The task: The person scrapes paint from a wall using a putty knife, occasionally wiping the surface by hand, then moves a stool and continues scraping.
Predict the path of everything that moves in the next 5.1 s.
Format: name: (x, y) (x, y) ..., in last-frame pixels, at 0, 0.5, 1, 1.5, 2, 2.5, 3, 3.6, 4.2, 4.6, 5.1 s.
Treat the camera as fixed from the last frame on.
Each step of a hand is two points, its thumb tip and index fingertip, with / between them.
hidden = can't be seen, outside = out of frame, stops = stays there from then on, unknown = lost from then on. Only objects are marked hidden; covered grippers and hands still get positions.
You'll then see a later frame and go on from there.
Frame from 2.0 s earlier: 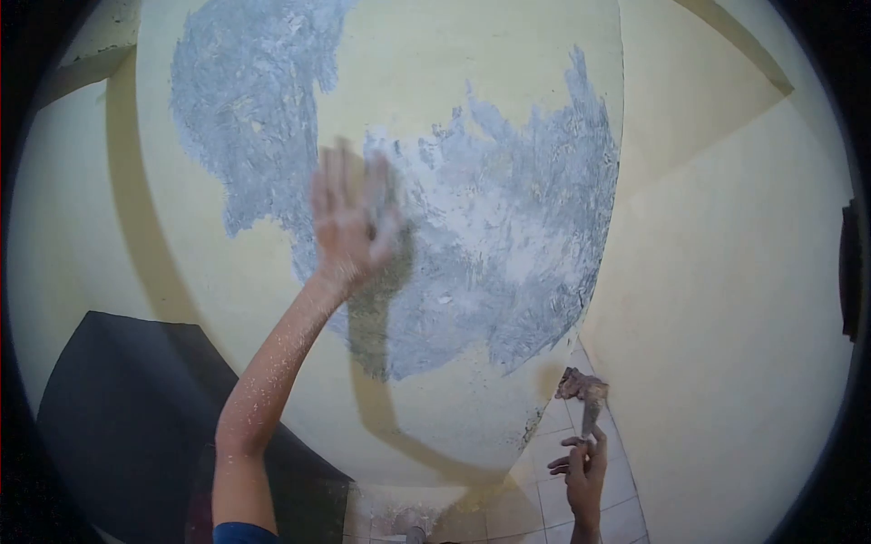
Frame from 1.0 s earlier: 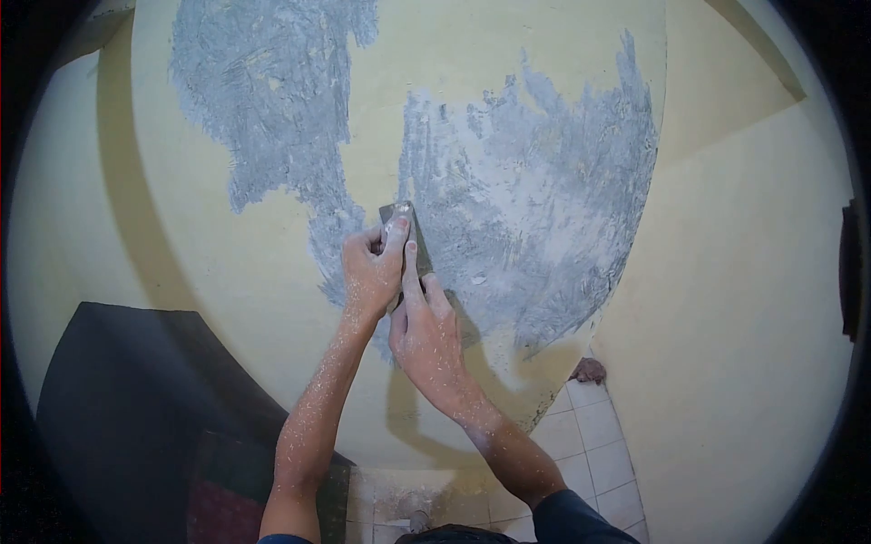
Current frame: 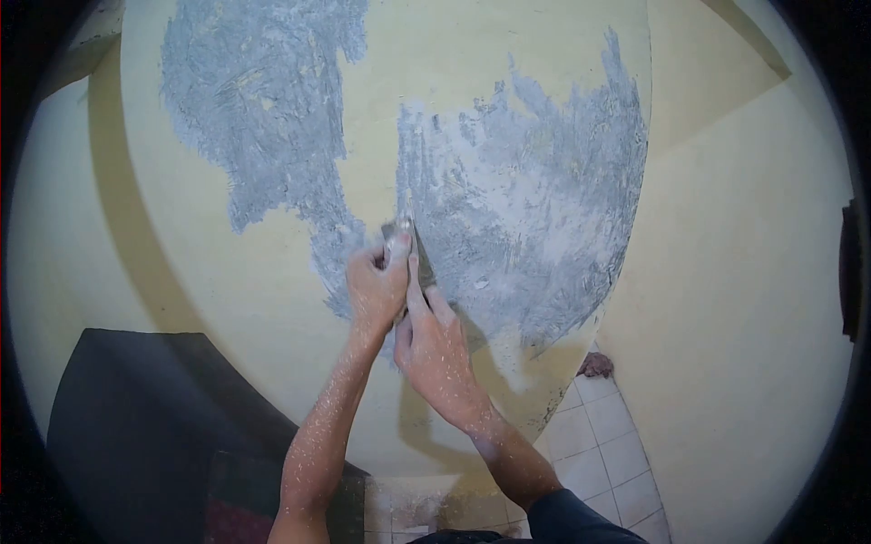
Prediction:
metal putty knife with wooden handle: (411, 269) (417, 265) (465, 374) (432, 373) (405, 294) (406, 271) (400, 258) (398, 248) (402, 263) (400, 255) (391, 263)
left hand: (401, 230)/(398, 264) (407, 223)/(401, 254) (423, 326)/(425, 344) (313, 309)/(320, 327) (303, 144)/(301, 86) (325, 139)/(324, 67) (321, 138)/(323, 71) (320, 138)/(322, 73) (323, 140)/(321, 79) stops
right hand: (405, 323)/(419, 261) (420, 313)/(423, 254) (475, 402)/(479, 363) (432, 403)/(442, 365) (410, 327)/(406, 275) (408, 316)/(403, 256) (399, 302)/(396, 236) (396, 293)/(395, 227) (400, 302)/(402, 237) (403, 288)/(399, 221) (394, 299)/(393, 232)

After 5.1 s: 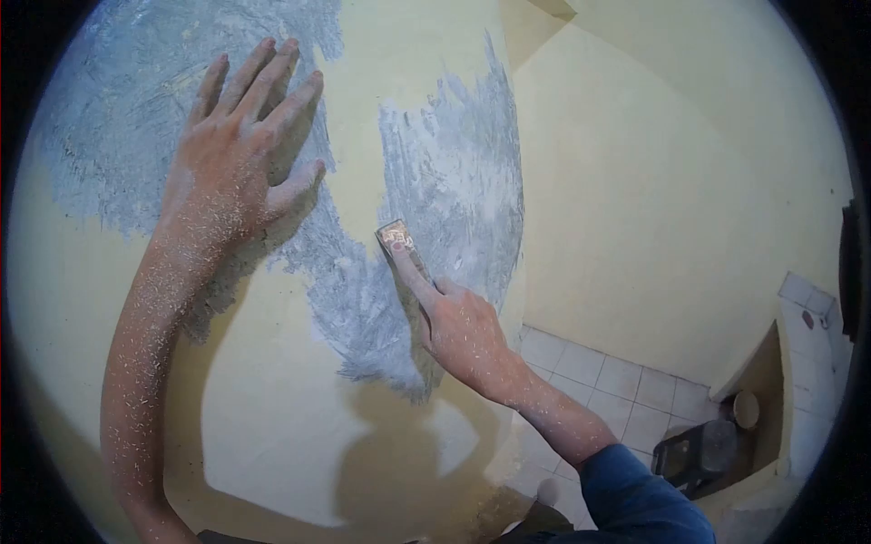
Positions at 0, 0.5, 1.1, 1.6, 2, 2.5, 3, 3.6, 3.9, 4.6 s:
metal putty knife with wooden handle: (412, 269) (411, 289) (410, 305) (410, 296) (403, 289) (413, 291) (405, 226) (395, 266) (398, 279) (385, 251)
left hand: (308, 156)/(316, 72) (300, 159)/(315, 74) (305, 157)/(316, 76) (313, 159)/(317, 80) (310, 160)/(314, 79) (312, 163)/(317, 81) (309, 162)/(313, 81) (313, 163)/(318, 83) (315, 162)/(319, 86) (257, 79)/(256, 31)
right hand: (430, 303)/(403, 236) (434, 339)/(402, 271) (426, 339)/(396, 274) (434, 339)/(399, 274) (420, 324)/(386, 256) (434, 327)/(401, 262) (426, 281)/(393, 205) (427, 319)/(388, 250) (428, 324)/(389, 256) (420, 300)/(373, 228)

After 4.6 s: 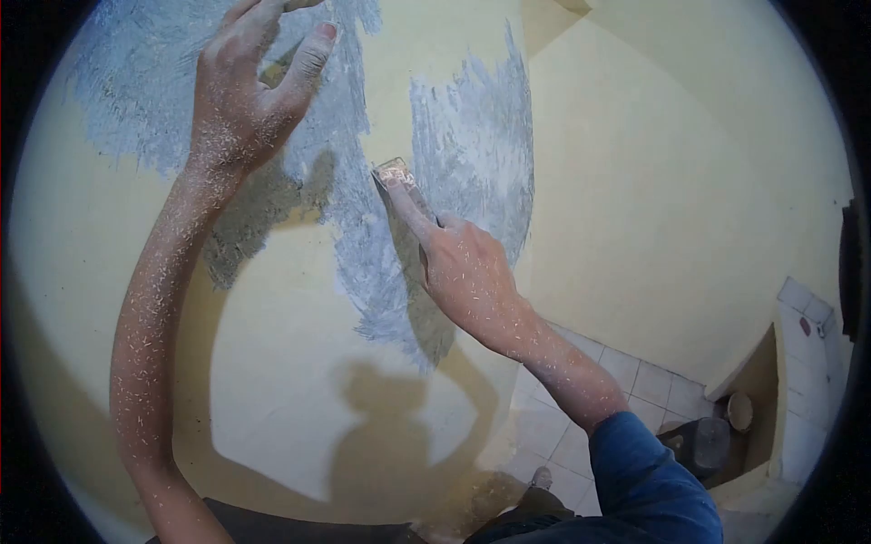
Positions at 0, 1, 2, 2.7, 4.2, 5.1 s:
metal putty knife with wooden handle: (412, 208) (406, 183) (413, 226) (549, 314) (451, 218) (454, 209)
left hand: (314, 39)/outside (298, 37)/(304, 10) (288, 106)/(284, 62) (520, 320)/(509, 328) (414, 181)/(431, 205) (419, 177)/(423, 207)
right hand: (442, 256)/(403, 185) (432, 225)/(403, 155) (438, 264)/(406, 193) (556, 317)/(565, 323) (496, 248)/(460, 218) (498, 238)/(468, 195)

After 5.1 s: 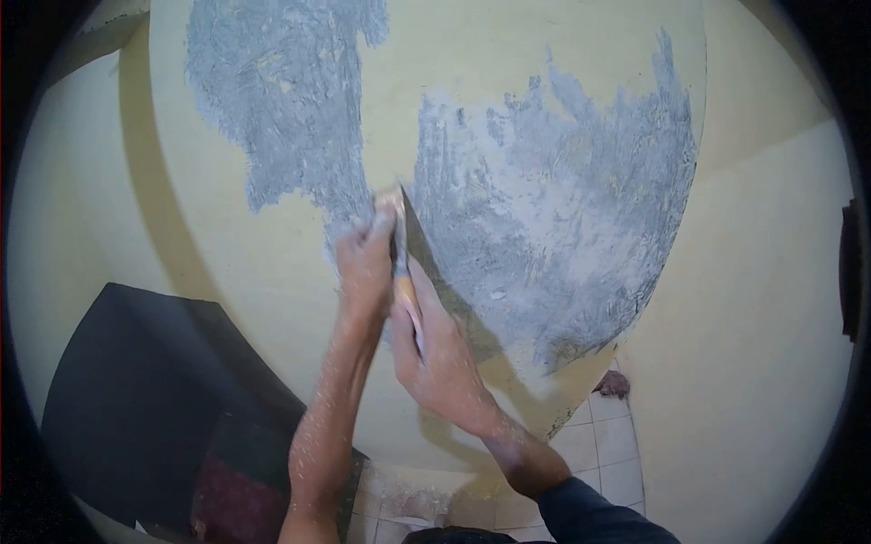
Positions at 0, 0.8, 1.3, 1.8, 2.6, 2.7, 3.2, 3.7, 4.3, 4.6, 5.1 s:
metal putty knife with wooden handle: (401, 256) (383, 256) (385, 258) (394, 267) (397, 275) (382, 248) (382, 261) (397, 255) (407, 273) (397, 239) (385, 238)
left hand: (391, 207)/(403, 236) (374, 207)/(392, 240) (377, 210)/(388, 244) (385, 218)/(400, 246) (380, 220)/(400, 240) (372, 202)/(390, 225) (368, 210)/(386, 235) (381, 201)/(399, 227) (386, 221)/(413, 239) (378, 198)/(402, 221) (370, 194)/(396, 206)
right hand: (397, 311)/(418, 251) (382, 313)/(409, 250) (382, 313)/(408, 246) (388, 316)/(415, 252) (390, 315)/(411, 245) (384, 307)/(406, 238) (385, 317)/(400, 251) (396, 293)/(415, 227) (419, 323)/(442, 260) (401, 295)/(413, 234) (394, 285)/(404, 227)

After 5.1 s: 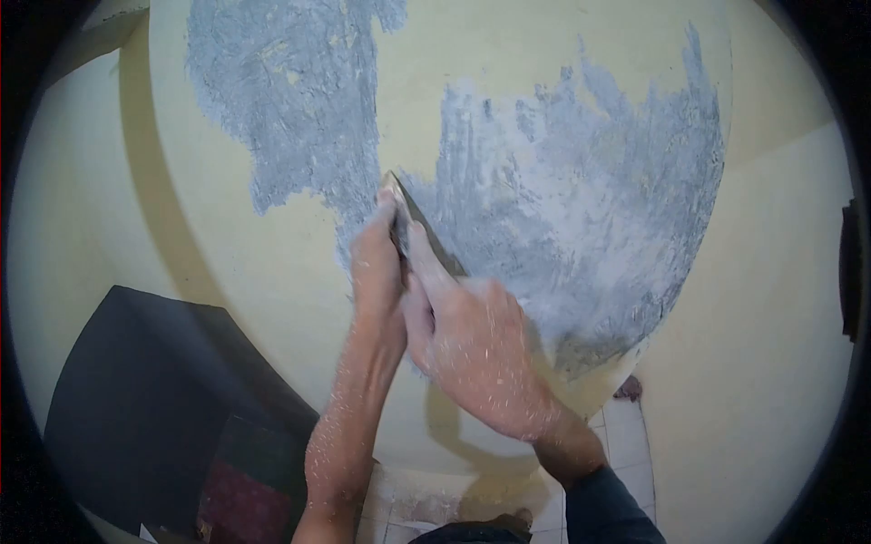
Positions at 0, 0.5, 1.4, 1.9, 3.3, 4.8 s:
metal putty knife with wooden handle: (404, 242) (410, 249) (395, 237) (502, 387) (431, 304) (428, 262)
left hand: (387, 193)/(416, 207) (392, 191)/(416, 211) (380, 181)/(407, 202) (293, 196)/(305, 212) (419, 259)/(425, 301) (416, 203)/(431, 247)
right hand: (416, 295)/(426, 230) (413, 292)/(428, 226) (390, 290)/(409, 224) (530, 424)/(522, 378) (446, 361)/(435, 360) (429, 311)/(417, 325)

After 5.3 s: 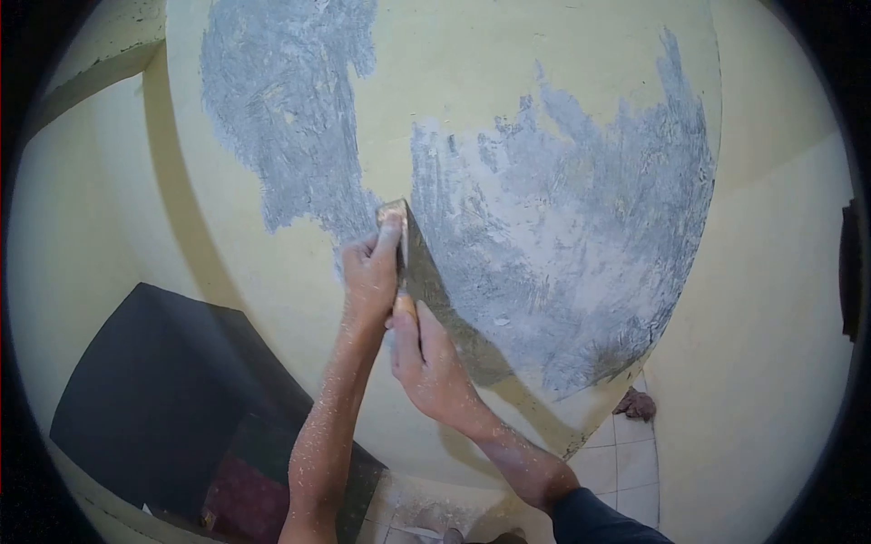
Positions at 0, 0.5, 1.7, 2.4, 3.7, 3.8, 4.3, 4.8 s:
metal putty knife with wooden handle: (403, 275) (408, 275) (409, 269) (422, 269) (441, 252) (423, 231) (422, 233) (553, 421)
left hand: (394, 216)/(406, 264) (396, 210)/(418, 256) (392, 209)/(417, 248) (407, 208)/(427, 245) (411, 194)/(425, 214) (393, 174)/(418, 190) (389, 181)/(401, 204) (378, 152)/(334, 125)
right hand: (408, 317)/(396, 328) (411, 313)/(406, 323) (416, 314)/(413, 321) (420, 314)/(421, 321) (453, 291)/(449, 303) (440, 271)/(438, 281) (438, 270)/(443, 282) (560, 453)/(551, 458)

